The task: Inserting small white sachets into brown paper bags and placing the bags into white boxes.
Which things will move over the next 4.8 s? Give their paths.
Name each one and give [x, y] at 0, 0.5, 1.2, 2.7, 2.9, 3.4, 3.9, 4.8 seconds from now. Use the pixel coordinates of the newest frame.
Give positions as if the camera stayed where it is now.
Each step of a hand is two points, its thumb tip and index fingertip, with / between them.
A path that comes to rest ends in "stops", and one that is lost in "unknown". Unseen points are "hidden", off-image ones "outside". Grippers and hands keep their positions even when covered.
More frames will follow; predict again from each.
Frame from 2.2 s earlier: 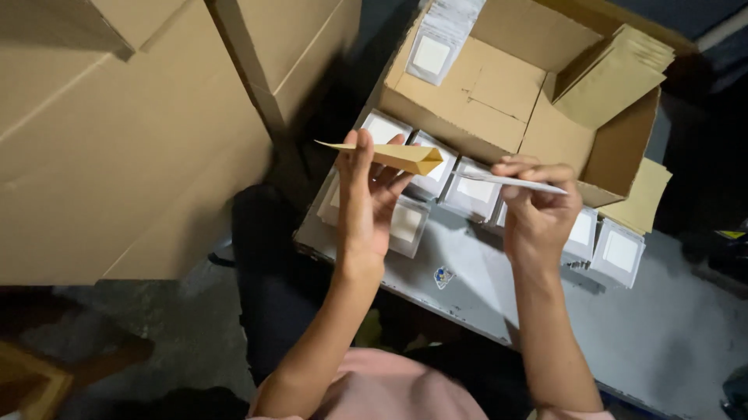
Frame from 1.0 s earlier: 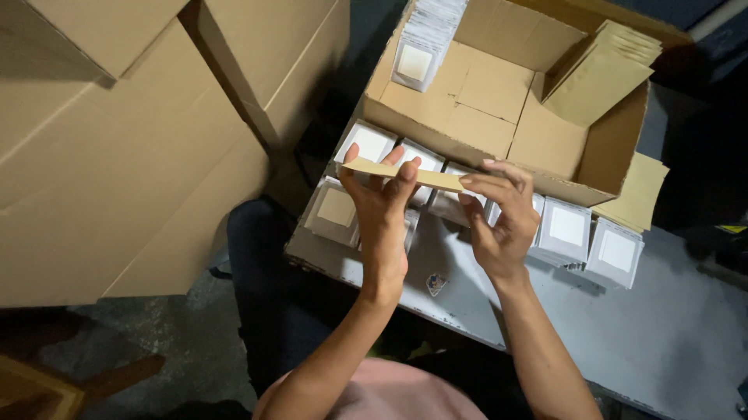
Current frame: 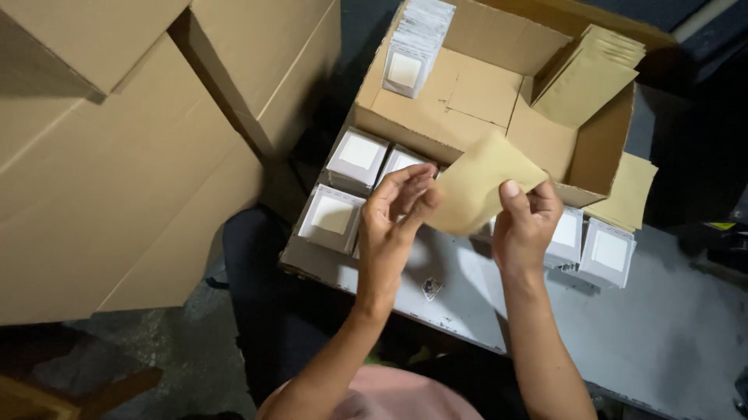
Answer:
brown paper bag: [485, 182] [423, 175] [476, 181] [588, 97] stops
brown paper bag: [628, 191] [628, 191] [628, 191] [628, 191] [628, 191] [628, 191] [628, 191] [639, 181]
left hand: [445, 195]/[429, 165] [402, 171]/[399, 166] [465, 173]/[454, 162] [556, 78]/[574, 69] [556, 76]/[574, 66] [553, 81]/[572, 67] [550, 82]/[569, 67] [538, 165]/[544, 129]
right hand: [508, 182]/[512, 170] [440, 209]/[445, 191] [511, 168]/[514, 155] [632, 91]/[644, 79] [633, 89]/[643, 76] [638, 94]/[658, 65] [646, 92]/[664, 65] [617, 193]/[665, 177]

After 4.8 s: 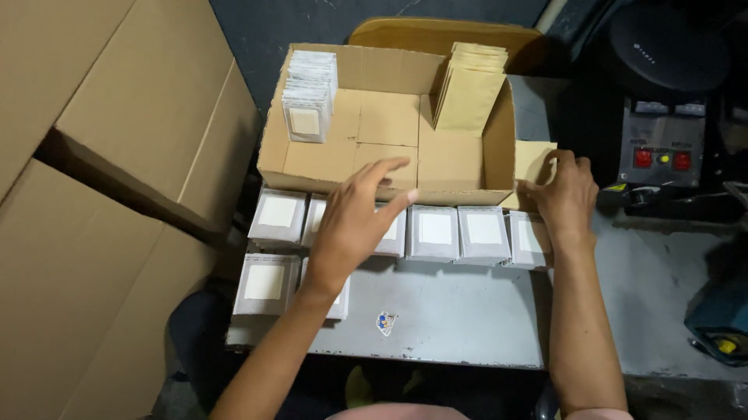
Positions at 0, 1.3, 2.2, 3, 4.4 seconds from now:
brown paper bag: [532, 169] [384, 219] [391, 272] [383, 266] [382, 238]
left hand: [411, 195]/[409, 159] [337, 225]/[339, 220] [353, 284]/[330, 236] [372, 310]/[361, 301] [344, 246]/[339, 234]
right hand: [519, 184]/[553, 160] [423, 218]/[431, 204] [411, 245]/[414, 221] [411, 268]/[424, 249] [415, 238]/[431, 207]

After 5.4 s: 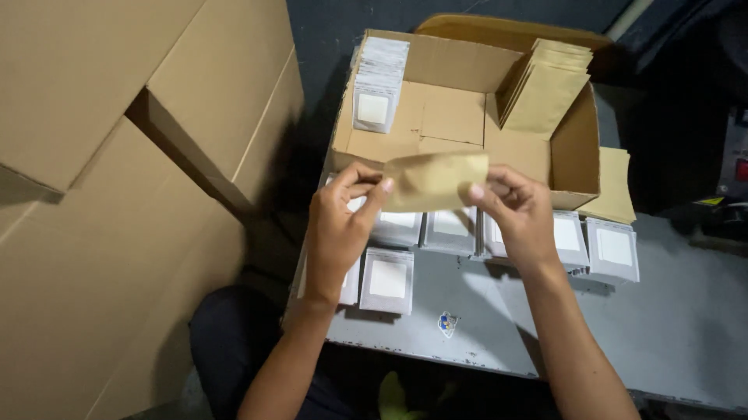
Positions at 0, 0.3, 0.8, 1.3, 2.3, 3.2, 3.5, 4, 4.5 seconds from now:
brown paper bag: [434, 182] [426, 196] [428, 194] [409, 192] [293, 179] [346, 197] [379, 203] [364, 199] [380, 210]
left hand: [392, 182]/[390, 182] [376, 181]/[382, 189] [381, 197]/[375, 183] [400, 234]/[337, 150] [300, 179]/[264, 146] [366, 205]/[326, 155] [396, 223]/[352, 165] [397, 222]/[343, 161] [403, 244]/[353, 166]
right hand: [465, 189]/[463, 175] [480, 211]/[464, 189] [466, 233]/[451, 182] [420, 264]/[429, 199] [376, 316]/[374, 293] [399, 257]/[417, 233] [407, 269]/[434, 225] [407, 269]/[429, 231] [415, 270]/[441, 250]

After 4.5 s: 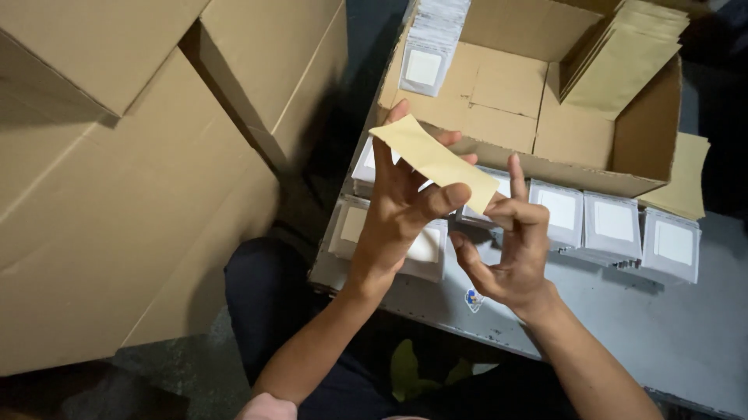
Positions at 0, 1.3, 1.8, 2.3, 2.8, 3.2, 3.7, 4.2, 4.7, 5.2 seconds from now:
brown paper bag: [435, 161] [367, 127] [355, 123] [374, 135] [414, 157] [426, 160] [444, 166] [438, 164] [449, 166] [532, 155]
small white sachet: [425, 246] [425, 246] [414, 242] [486, 174] [514, 186] [504, 186] [497, 180] hidden hidden hidden
left hand: [459, 196]/[410, 111] [379, 134]/[328, 94] [370, 126]/[321, 91] [386, 137]/[336, 105] [427, 156]/[385, 128] [451, 166]/[392, 131] [463, 175]/[406, 139] [459, 174]/[400, 132] [465, 177]/[408, 135] [480, 187]/[465, 175]
right hand: [461, 231]/[494, 211] [429, 242]/[434, 229] [410, 262]/[417, 259] [519, 168]/[509, 157] [500, 186]/[526, 184] [491, 185]/[515, 183] [501, 188]/[513, 180] [488, 185]/[495, 185] [473, 197]/[472, 187] [580, 159]/[633, 147]

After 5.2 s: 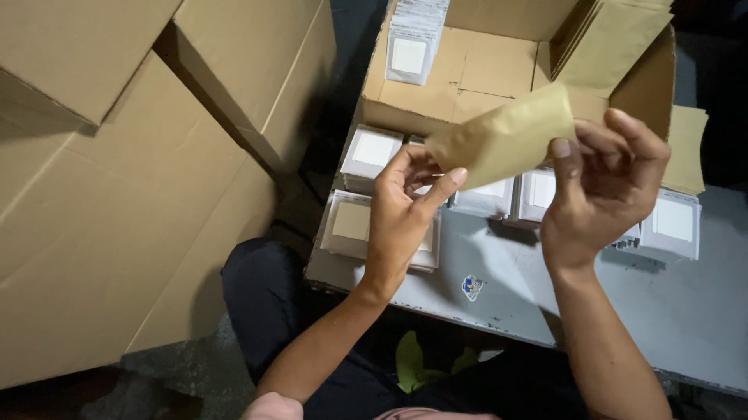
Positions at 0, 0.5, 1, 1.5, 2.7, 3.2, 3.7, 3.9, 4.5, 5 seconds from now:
brown paper bag: [503, 136] [507, 138] [443, 165] [483, 167] [625, 55] [630, 55] [623, 50] stops
brown paper bag: [685, 149] [685, 149] [685, 149] [685, 149] [685, 149] [685, 149] [685, 149] [690, 140] [687, 133] [703, 127]
left hand: [461, 173]/[446, 162] [472, 172]/[465, 158] [427, 137]/[429, 141] [459, 148]/[455, 144] [591, 27]/[612, 6] [583, 46]/outside [570, 88]/[575, 61] [518, 118]/[525, 94] [463, 150]/[465, 123] [467, 154]/[470, 131]
right hand: [562, 139]/[616, 123] [514, 151]/[531, 115] [459, 207]/[451, 170] [523, 149]/[525, 146] [674, 40]/[679, 36] [677, 36]/[693, 22] [667, 158]/[706, 134] [666, 159]/[729, 121] [671, 148]/[730, 112] [738, 131]/outside

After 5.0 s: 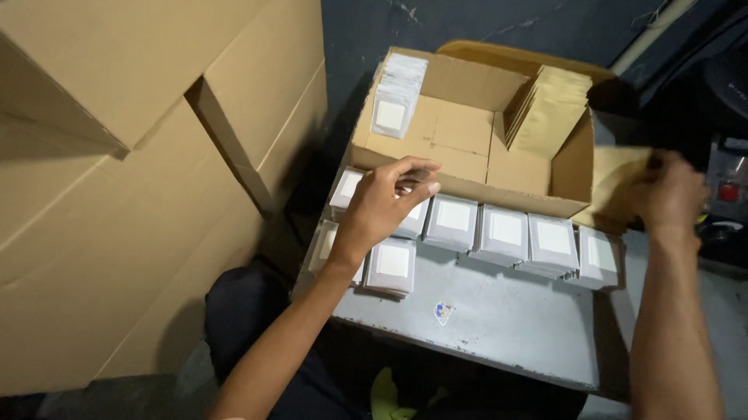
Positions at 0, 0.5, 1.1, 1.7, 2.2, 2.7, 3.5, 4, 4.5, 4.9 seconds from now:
brown paper bag: [619, 182] [567, 144] [461, 170] [455, 182] [457, 207] [469, 189] [450, 177] [447, 177] [454, 182] [460, 180]
left hand: [436, 187]/[439, 171] [485, 189]/[471, 146] [412, 155]/[416, 153] [423, 184]/[413, 156] [441, 206]/[443, 184] [413, 164]/[437, 174] [414, 163]/[411, 166] [410, 162]/[407, 166] [417, 169]/[413, 168] [423, 178]/[420, 173]
right hand: [644, 186]/[651, 159] [562, 170]/[602, 137] [492, 182]/[502, 176] [491, 190]/[522, 159] [477, 210]/[487, 176] [482, 213]/[496, 202] [480, 198]/[499, 183] [471, 198]/[492, 185] [480, 195]/[487, 195] [490, 194]/[492, 188]

